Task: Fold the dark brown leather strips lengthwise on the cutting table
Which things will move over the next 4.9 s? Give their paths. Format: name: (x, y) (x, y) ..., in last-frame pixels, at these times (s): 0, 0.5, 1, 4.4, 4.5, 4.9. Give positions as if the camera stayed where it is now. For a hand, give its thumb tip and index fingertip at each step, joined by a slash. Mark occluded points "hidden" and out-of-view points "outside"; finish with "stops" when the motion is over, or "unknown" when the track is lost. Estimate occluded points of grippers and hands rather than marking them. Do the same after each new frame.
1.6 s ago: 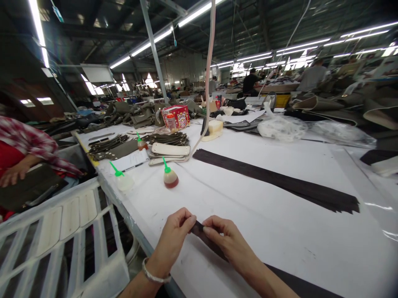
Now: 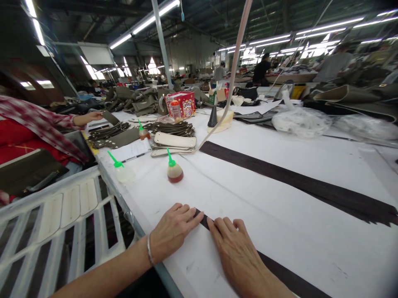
dark brown leather strip: (277, 270) (278, 271) (284, 277) hidden hidden hidden
left hand: (191, 222)/(205, 215) (188, 220)/(202, 213) (213, 252)/(217, 219) unknown

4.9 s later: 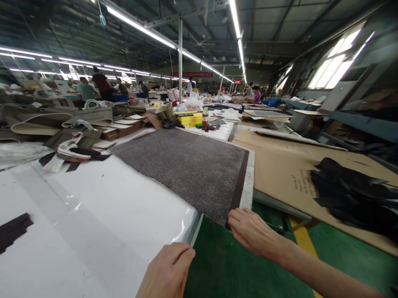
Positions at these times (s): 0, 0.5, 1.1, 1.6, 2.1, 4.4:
left hand: (183, 260)/(196, 255) (210, 261)/(223, 250) (215, 252)/(230, 231) (215, 250)/(229, 229) (216, 249)/(228, 228) (202, 237)/(205, 223)

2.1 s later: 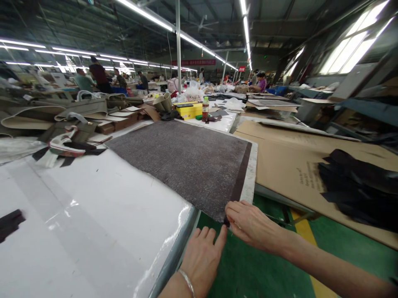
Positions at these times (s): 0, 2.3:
left hand: (211, 249)/(225, 226) (193, 240)/(198, 224)

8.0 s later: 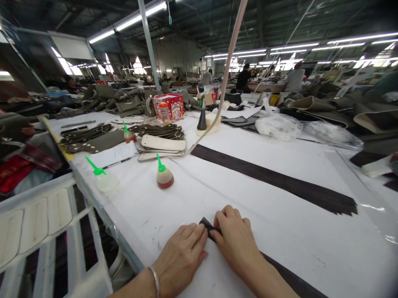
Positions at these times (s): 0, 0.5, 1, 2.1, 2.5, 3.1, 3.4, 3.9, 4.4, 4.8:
dark brown leather strip: (274, 267) (276, 267) (272, 266) (268, 267) (269, 266) (271, 266) (276, 270) (290, 280) (295, 285) (297, 285)
left hand: (206, 249)/(210, 233) (203, 248)/(209, 232) (202, 248)/(206, 233) (198, 249)/(205, 230) (192, 245)/(200, 228) (193, 243)/(201, 231) (193, 236)/(204, 229) (199, 240)/(210, 228) (202, 243)/(214, 229) (208, 247)/(221, 232)
right hand: (217, 229)/(216, 227) (215, 227)/(210, 226) (216, 227)/(207, 225) (213, 235)/(204, 226) (215, 236)/(203, 223) (222, 234)/(208, 224) (222, 238)/(218, 240) (236, 247)/(234, 251) (244, 249)/(239, 253) (251, 254)/(245, 258)

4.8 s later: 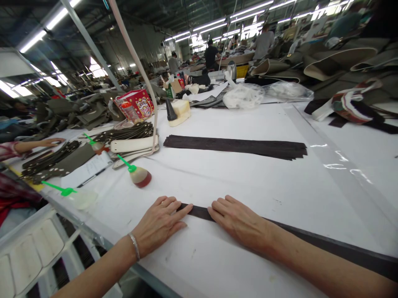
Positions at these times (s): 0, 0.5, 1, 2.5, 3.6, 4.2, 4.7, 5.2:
dark brown leather strip: (274, 226) (289, 232) (293, 237) (325, 249) (314, 245) (317, 248) (316, 248) (328, 253)
left hand: (184, 223)/(194, 206) (188, 218)/(196, 209) (209, 220)/(223, 213) (242, 222)/(254, 221) (235, 232)/(272, 226) (262, 238)/(289, 236) (269, 245)/(296, 242) (282, 244)/(319, 240)
right hand: (219, 216)/(216, 220) (233, 220)/(230, 224) (235, 221)/(232, 222) (280, 229)/(270, 231) (319, 247)/(317, 254) (338, 255)/(329, 257) (368, 265)/(358, 268) (384, 266)/(369, 268)

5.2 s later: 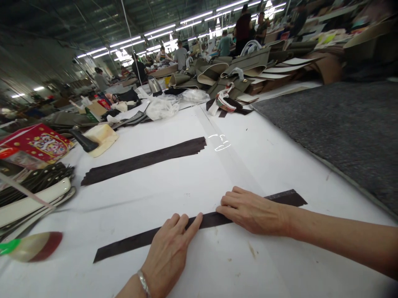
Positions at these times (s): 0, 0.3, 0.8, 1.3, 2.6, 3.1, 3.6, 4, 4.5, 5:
dark brown leather strip: (205, 221) (205, 220) (203, 222) (202, 222) (198, 229) (199, 230) (207, 227) (210, 226) (214, 224) (218, 222)
left hand: (181, 234)/(202, 214) (181, 236)/(203, 214) (183, 235)/(210, 213) (195, 229)/(214, 218) (227, 222)/(241, 215) (228, 218)/(250, 207) (243, 215)/(251, 221) (245, 214)/(265, 206) (250, 213)/(272, 202) (273, 218)/(277, 219)
right hand: (227, 212)/(225, 217) (228, 211)/(228, 217) (235, 214)/(232, 216) (244, 212)/(243, 216) (276, 208)/(266, 208) (282, 206)/(270, 204) (296, 205)/(282, 202) (305, 203)/(290, 201) (317, 203)/(301, 201) (327, 205)/(305, 200)

